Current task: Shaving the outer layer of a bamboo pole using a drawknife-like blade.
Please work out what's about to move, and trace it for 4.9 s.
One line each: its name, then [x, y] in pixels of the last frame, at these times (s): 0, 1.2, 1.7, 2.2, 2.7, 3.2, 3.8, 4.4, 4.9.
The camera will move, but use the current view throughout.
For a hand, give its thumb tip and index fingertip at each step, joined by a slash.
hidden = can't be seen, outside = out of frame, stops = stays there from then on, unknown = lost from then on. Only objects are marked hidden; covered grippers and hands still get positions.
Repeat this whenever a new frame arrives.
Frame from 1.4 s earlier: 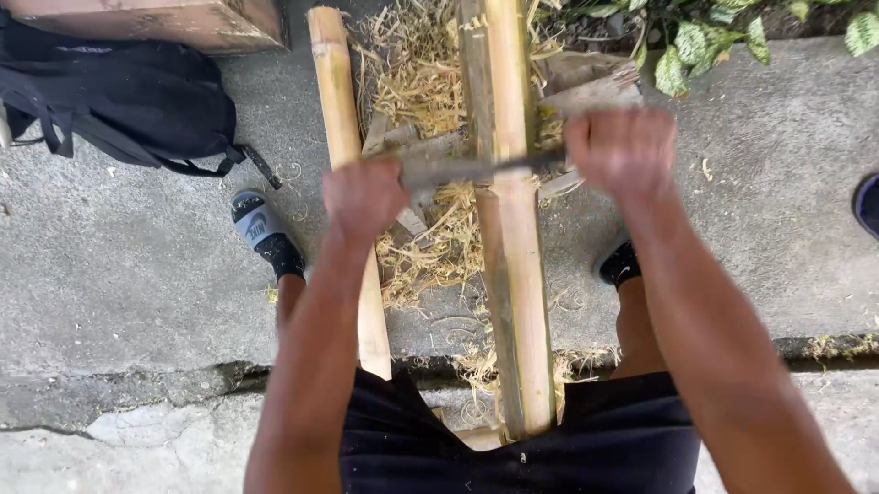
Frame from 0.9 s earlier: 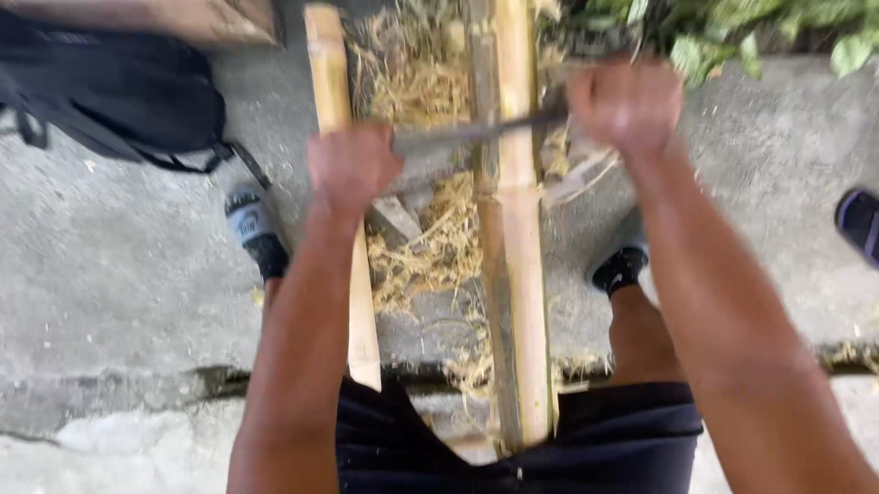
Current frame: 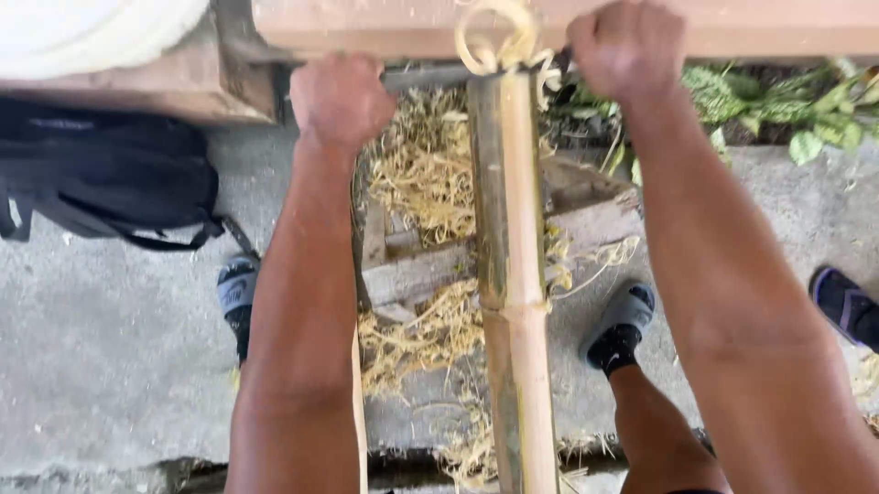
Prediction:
long metal drawknife blade: [474, 71] [481, 89] [478, 261] [475, 49] [483, 147] [467, 24] [482, 283] [485, 86] [509, 376]
left hand: [382, 83]/[374, 71] [375, 119]/[375, 116] [380, 265]/[378, 269] [372, 71]/[366, 71] [395, 165]/[380, 164] [360, 39]/[354, 33] [391, 259]/[367, 284] [369, 116]/[364, 112] [422, 348]/[413, 367]

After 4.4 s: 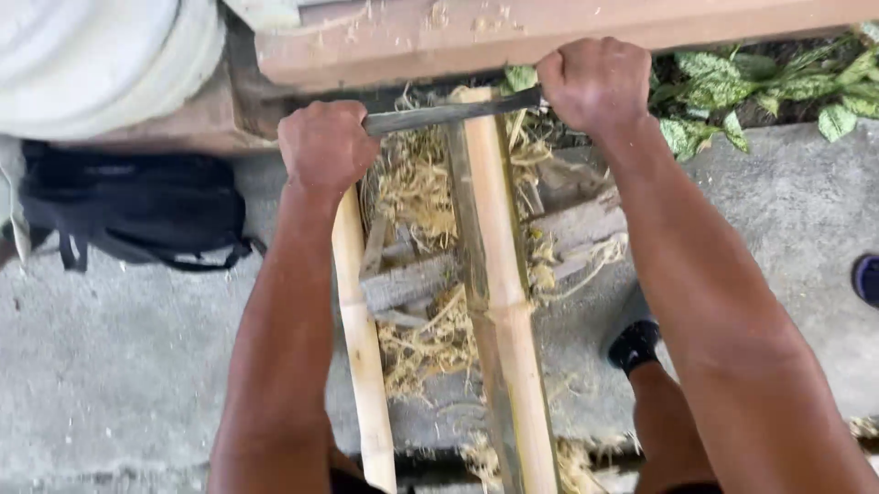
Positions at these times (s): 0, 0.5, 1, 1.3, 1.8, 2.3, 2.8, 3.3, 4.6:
long metal drawknife blade: [455, 111] [499, 372] [479, 251] [439, 107] [469, 256] [498, 351] [436, 82] hidden [484, 257]
left hand: [360, 144]/[357, 141] [420, 349]/[412, 367] [399, 255]/[385, 263] [357, 135]/[347, 134] [402, 271]/[385, 275] [423, 336]/[410, 337] [347, 103]/[339, 107] unknown
right hand: [559, 52]/[571, 79] [592, 342]/[602, 359] [572, 213]/[581, 231] [547, 55]/[551, 73] [559, 206]/[576, 226] [589, 314]/[601, 333] [565, 33]/[562, 63] unknown

